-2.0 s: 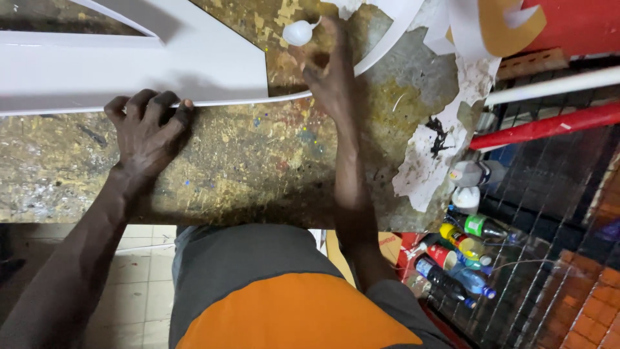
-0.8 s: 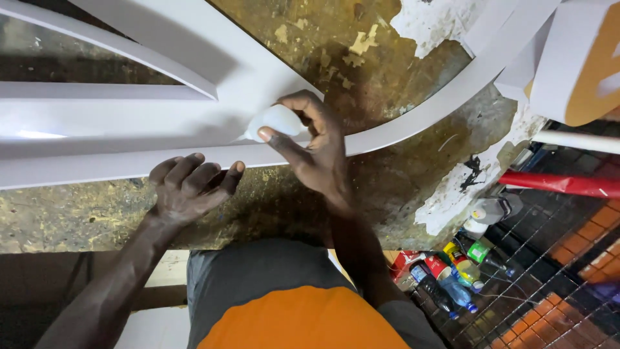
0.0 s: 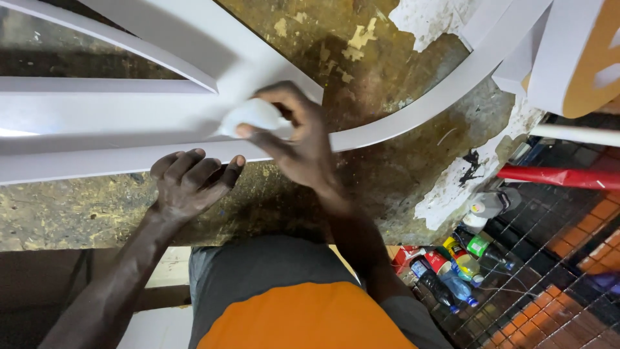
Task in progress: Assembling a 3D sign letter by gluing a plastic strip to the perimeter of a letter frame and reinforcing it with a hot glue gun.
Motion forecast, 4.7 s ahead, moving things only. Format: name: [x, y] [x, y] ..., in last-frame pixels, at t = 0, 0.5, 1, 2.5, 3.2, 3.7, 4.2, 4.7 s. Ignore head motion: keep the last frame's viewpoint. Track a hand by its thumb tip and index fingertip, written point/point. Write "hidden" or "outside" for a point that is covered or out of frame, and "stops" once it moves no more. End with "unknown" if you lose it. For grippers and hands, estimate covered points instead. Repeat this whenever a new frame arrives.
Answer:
small white glue bottle: [252, 117] [276, 117] [333, 119] [346, 55] stops
long white plastic strip: [334, 142] [284, 149] [317, 147] [324, 144] [323, 136] [325, 117] [321, 133] [321, 134]
left hand: [237, 156]/[231, 164] [234, 155]/[230, 166] [236, 151]/[232, 163] [238, 147]/[237, 151] [245, 145]/[246, 141] [240, 147]/[243, 136] [244, 143]/[246, 134] [242, 149]/[242, 141]
right hand: [245, 131]/[254, 103] [274, 128]/[282, 102] [324, 127]/[339, 108] [371, 105]/[422, 71] [342, 127]/[332, 127] [338, 112]/[333, 112] [345, 128]/[333, 126] [344, 128]/[334, 127]

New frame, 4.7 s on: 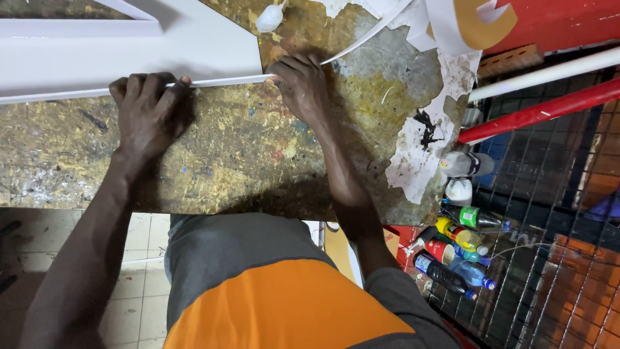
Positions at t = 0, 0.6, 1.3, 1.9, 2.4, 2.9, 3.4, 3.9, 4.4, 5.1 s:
left hand: [193, 101]/[186, 79] [112, 107]/[113, 88] [216, 99]/[222, 80] [218, 86]/[222, 79] [219, 92]/[221, 81] [209, 93]/[223, 80] [222, 94]/[223, 85] [217, 110]/[206, 89] [229, 93]/[221, 88] [221, 96]/[219, 91]
right hand: [281, 76]/[270, 73] [279, 76]/[269, 71] [277, 78]/[270, 74] [275, 81]/[271, 75] [279, 82]/[271, 74] [277, 85]/[268, 75] [279, 77]/[271, 82] [285, 84]/[274, 80] [278, 91]/[274, 83] [275, 85]/[273, 79]

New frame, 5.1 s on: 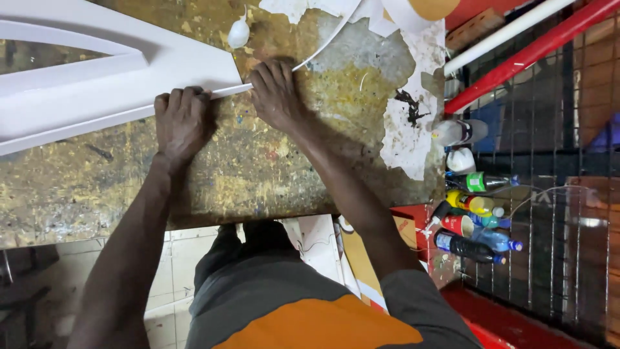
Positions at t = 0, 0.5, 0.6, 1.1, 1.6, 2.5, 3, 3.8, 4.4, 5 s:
left hand: [207, 102]/[204, 97] [208, 102]/[206, 103] [214, 107]/[209, 98] [208, 113]/[207, 93] [135, 141]/[118, 105] [104, 137]/[90, 129] [117, 134]/[91, 126] [187, 116]/[169, 96] [197, 110]/[194, 99] [197, 108]/[195, 94]
right hand: [255, 87]/[252, 80] [260, 90]/[253, 81] [259, 92]/[254, 83] [254, 89]/[248, 75] [254, 89]/[248, 78] [254, 89]/[249, 82] [256, 91]/[250, 85] [257, 88]/[247, 76] [256, 93]/[247, 75] [243, 89]/[235, 78]

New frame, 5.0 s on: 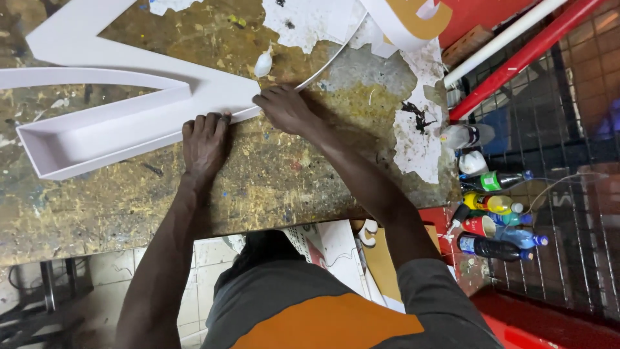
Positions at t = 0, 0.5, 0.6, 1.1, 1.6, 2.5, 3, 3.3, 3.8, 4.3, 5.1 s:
left hand: [227, 128]/[227, 115] [225, 130]/[225, 119] [227, 131]/[225, 119] [214, 136]/[223, 115] [207, 138]/[206, 123] [206, 132]/[199, 126] [209, 133]/[200, 128] [207, 141]/[201, 123] [204, 143]/[202, 123] [204, 143]/[202, 124] [211, 138]/[202, 124]
right hand: [264, 111]/[258, 102] [275, 113]/[272, 105] [273, 111]/[271, 104] [281, 107]/[271, 107] [282, 108]/[271, 105] [269, 109]/[266, 102] [272, 110]/[268, 104] [280, 101]/[270, 104] stops

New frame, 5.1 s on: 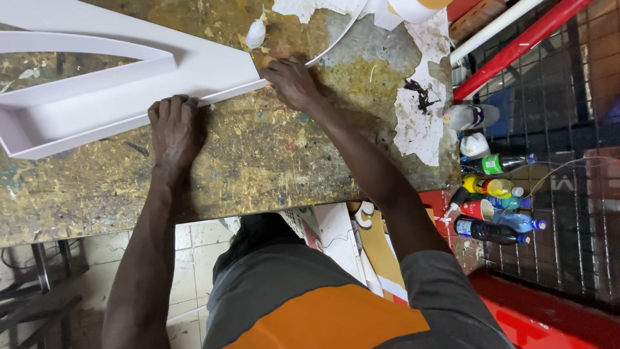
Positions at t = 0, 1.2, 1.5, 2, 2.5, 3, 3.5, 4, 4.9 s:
long white plastic strip: [260, 84] [259, 82] [259, 83] [259, 76] [259, 75] stops
left hand: [204, 115]/[193, 99] [198, 111]/[195, 98] [202, 109]/[194, 95] [240, 145]/[251, 125] [226, 132]/[237, 122] [240, 118]/[234, 78] [234, 113]/[227, 80] [231, 109]/[225, 73] [234, 110]/[225, 73]
right hand: [277, 78]/[263, 77] [273, 84]/[262, 76] [272, 84]/[262, 76] [271, 66]/[263, 71] [275, 70]/[265, 71] [281, 70]/[267, 69] [271, 75]/[266, 68] [283, 69]/[267, 69] [280, 70]/[266, 69]

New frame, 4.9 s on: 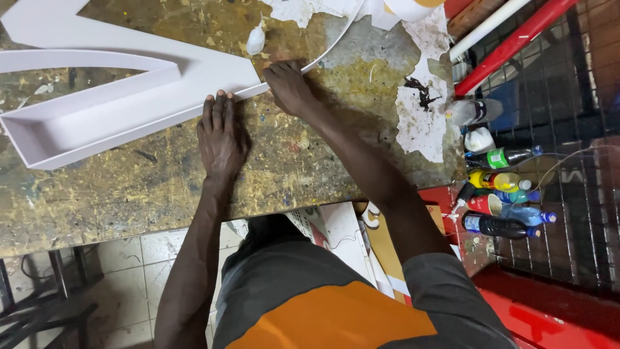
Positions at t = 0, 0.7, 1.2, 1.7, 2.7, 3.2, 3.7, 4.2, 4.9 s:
left hand: [238, 128]/[229, 93] [238, 124]/[231, 94] [239, 125]/[232, 95] [243, 132]/[233, 98] [240, 134]/[232, 100] [241, 135]/[232, 100] [244, 148]/[231, 110] [243, 143]/[229, 106] [236, 127]/[227, 97]
right hand: [282, 85]/[269, 84] [275, 92]/[264, 79] [275, 90]/[265, 81] [269, 95]/[264, 82] [267, 99]/[263, 82] [269, 95]/[263, 80] [269, 97]/[265, 88] [271, 100]/[262, 84] [275, 91]/[261, 82]

